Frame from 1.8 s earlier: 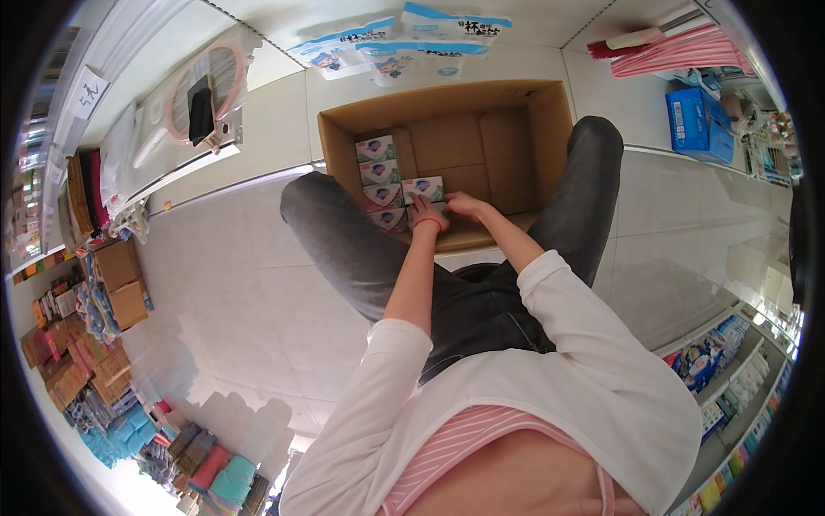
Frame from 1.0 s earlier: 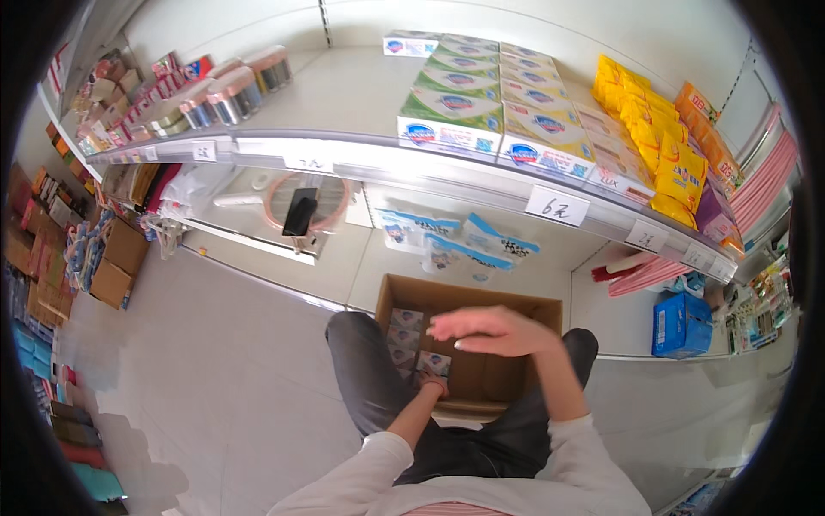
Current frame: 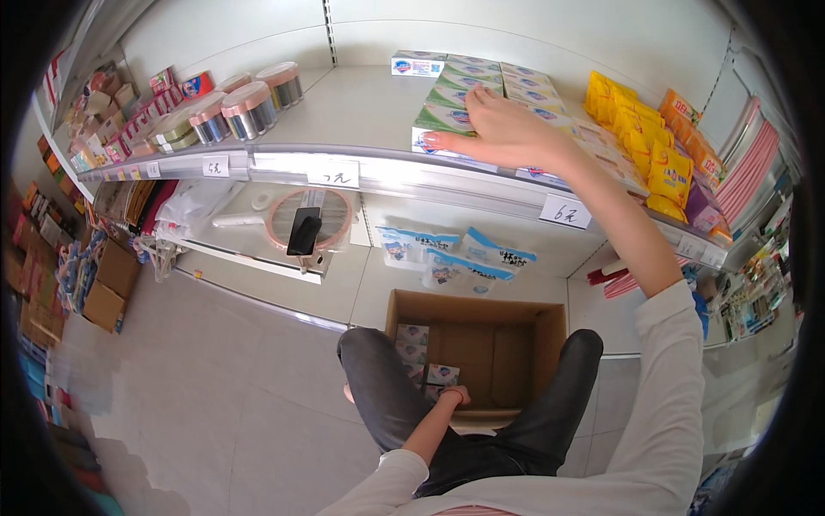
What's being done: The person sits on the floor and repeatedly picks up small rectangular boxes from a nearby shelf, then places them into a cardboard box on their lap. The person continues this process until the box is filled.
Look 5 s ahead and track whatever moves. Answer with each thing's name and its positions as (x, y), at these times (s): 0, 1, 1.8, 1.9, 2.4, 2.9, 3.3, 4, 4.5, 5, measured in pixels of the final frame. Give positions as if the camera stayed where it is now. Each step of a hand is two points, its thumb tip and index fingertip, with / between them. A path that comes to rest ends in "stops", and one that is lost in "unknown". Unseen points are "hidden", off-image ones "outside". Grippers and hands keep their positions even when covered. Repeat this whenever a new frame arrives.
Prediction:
green and white soap box: (446, 129) (433, 129) (426, 133) (452, 108) (496, 375) (469, 356) (438, 349) (438, 357) stops
left hand: (466, 399)/(457, 396) (463, 400)/(456, 398) (461, 401)/(455, 399) (465, 400)/(457, 399) (480, 370)/(486, 374) (468, 354)/(473, 351) (439, 352)/(426, 343) (431, 363)/(426, 358) (444, 370)/(436, 368) (448, 369)/(441, 362)
right hand: (430, 144)/(476, 105) (426, 148)/(444, 94) (483, 135)/(403, 108) (487, 111)/(416, 73) (525, 367)/(477, 354) (503, 371)/(480, 343) (547, 378)/(530, 339) (592, 215)/(577, 181) (437, 137)/(464, 113) (444, 130)/(471, 121)

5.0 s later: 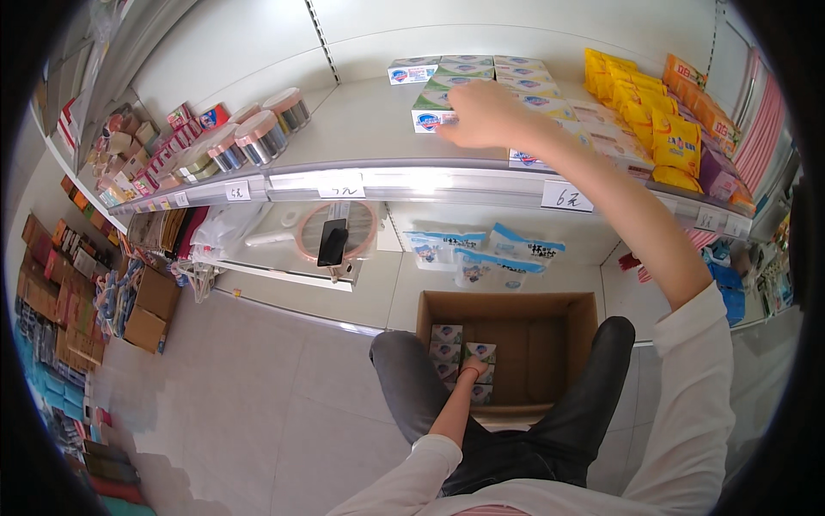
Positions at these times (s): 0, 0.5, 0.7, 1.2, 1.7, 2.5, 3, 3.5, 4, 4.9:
green and white soap box: (438, 110) (443, 113) (452, 113) (410, 211) (527, 367) (484, 334) (481, 329) (493, 329) stops
left hand: (486, 366)/(479, 360) (486, 367)/(479, 360) (489, 366)/(480, 358) (478, 349)/(475, 347) (519, 360)/(525, 372) (473, 336)/(463, 328) (469, 337)/(462, 329) (477, 350)/(471, 336) (486, 369)/(476, 346) (524, 146)/(523, 103)
right hand: (444, 133)/(470, 120) (459, 135)/(488, 104) (461, 133)/(495, 105) (445, 245)/(436, 180) (531, 382)/(542, 362) (523, 415)/(525, 398) (524, 415)/(525, 400) (525, 415)/(526, 401) (545, 353)/(546, 335) (602, 175)/(571, 112)

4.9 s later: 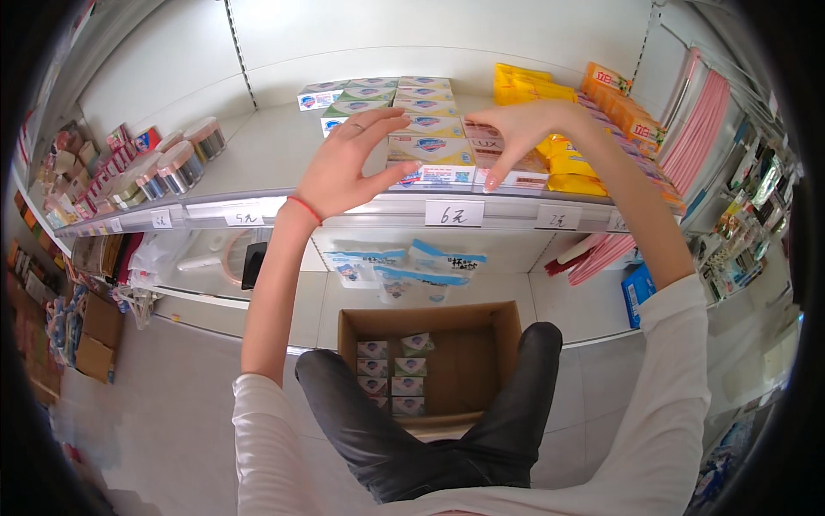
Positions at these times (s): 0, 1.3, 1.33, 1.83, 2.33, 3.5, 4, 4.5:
stack of pink LUX soap boxes: (505, 155) (505, 143) (506, 142) (508, 149) (511, 145) (439, 397) (442, 394) (443, 391)
right hand: (497, 189)/(474, 127) (492, 135)/(473, 106) (493, 134)/(473, 104) (521, 169)/(488, 115) (522, 162)/(489, 99) (444, 413)/(440, 389) (444, 401)/(442, 378) (448, 391)/(441, 372)

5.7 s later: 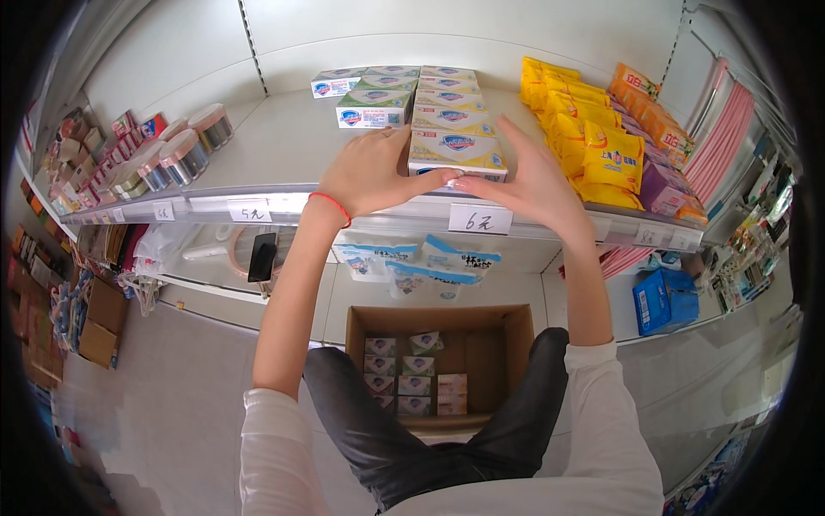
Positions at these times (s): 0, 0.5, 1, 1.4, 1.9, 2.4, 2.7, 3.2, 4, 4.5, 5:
pair of yellow and white soap boxes: (455, 139) (456, 140) (525, 225) (489, 375) (457, 377) (455, 371) (451, 376) (449, 375) (449, 370) (448, 366) (449, 374)
left hand: (447, 179)/(408, 151) (445, 168)/(418, 140) (489, 345)/(444, 170) (475, 431)/(449, 351) (456, 382)/(449, 375) (454, 375)/(443, 371) (450, 378)/(436, 373) (446, 375)/(432, 371) (449, 381)/(432, 369) (446, 370)/(429, 361) (453, 394)/(442, 383)
right hand: (471, 181)/(495, 129) (466, 175)/(480, 138) (508, 329)/(608, 199) (506, 409)/(539, 359) (470, 370)/(473, 366) (466, 370)/(468, 362) (460, 381)/(462, 369) (459, 376)/(462, 362) (459, 378)/(463, 367) (460, 370)/(465, 357) (461, 387)/(462, 381)

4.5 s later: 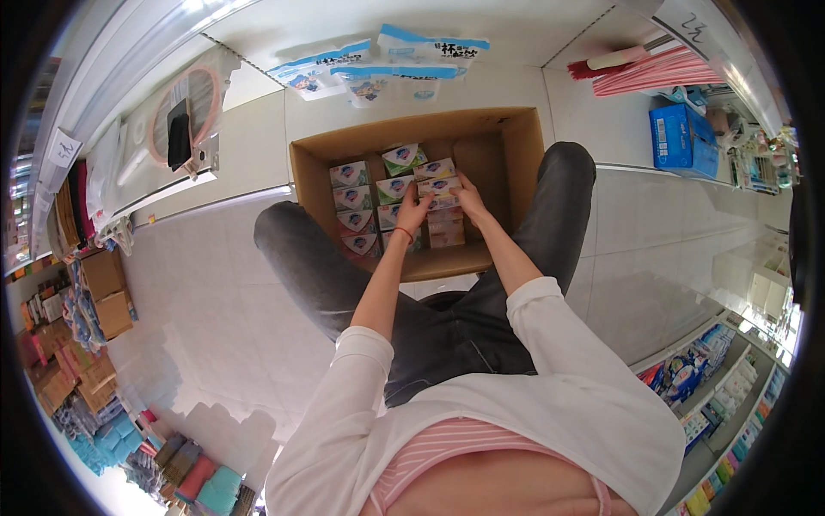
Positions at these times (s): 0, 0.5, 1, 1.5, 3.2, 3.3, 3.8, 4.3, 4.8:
left hand: (434, 192)/(413, 180) (447, 220)/(433, 205) (436, 214)/(420, 191) (444, 222)/(427, 199) (447, 230)/(431, 212) stops
right hand: (452, 190)/(456, 171) (456, 207)/(457, 198) (447, 203)/(453, 180) (410, 222)/(382, 208) unknown

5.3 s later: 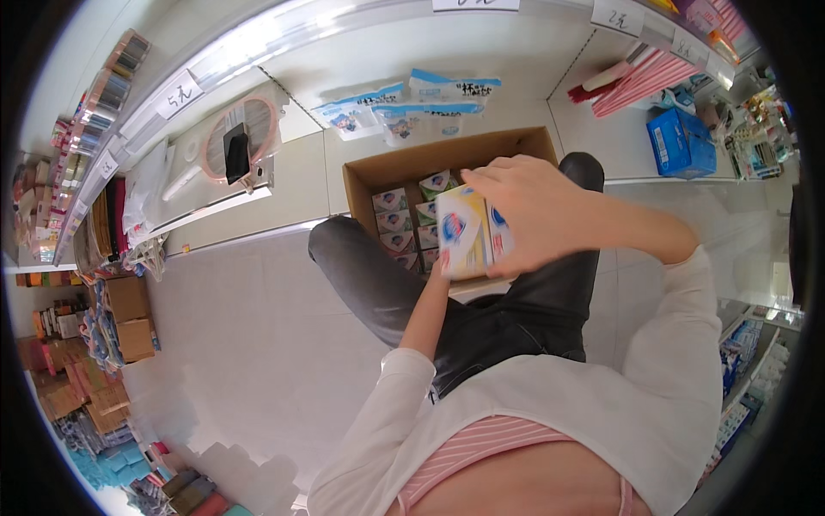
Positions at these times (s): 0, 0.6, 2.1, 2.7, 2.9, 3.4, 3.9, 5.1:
pair of yellow and white soap boxes: (477, 232) (509, 216) (514, 229) stops
pair of green and white soap boxes: outside outside outside outside outside outside outside (456, 222)
left hand: (482, 253)/(471, 234) (472, 261)/(463, 239) (466, 263)/(457, 248) outside outside outside outside (446, 227)/(421, 230)
right hand: (503, 255)/(482, 177) (495, 214)/(517, 210) (499, 236)/(524, 217) (485, 241)/(508, 219) (479, 236)/(502, 216) (478, 232)/(500, 212) (473, 231)/(493, 213) (477, 225)/(482, 226)

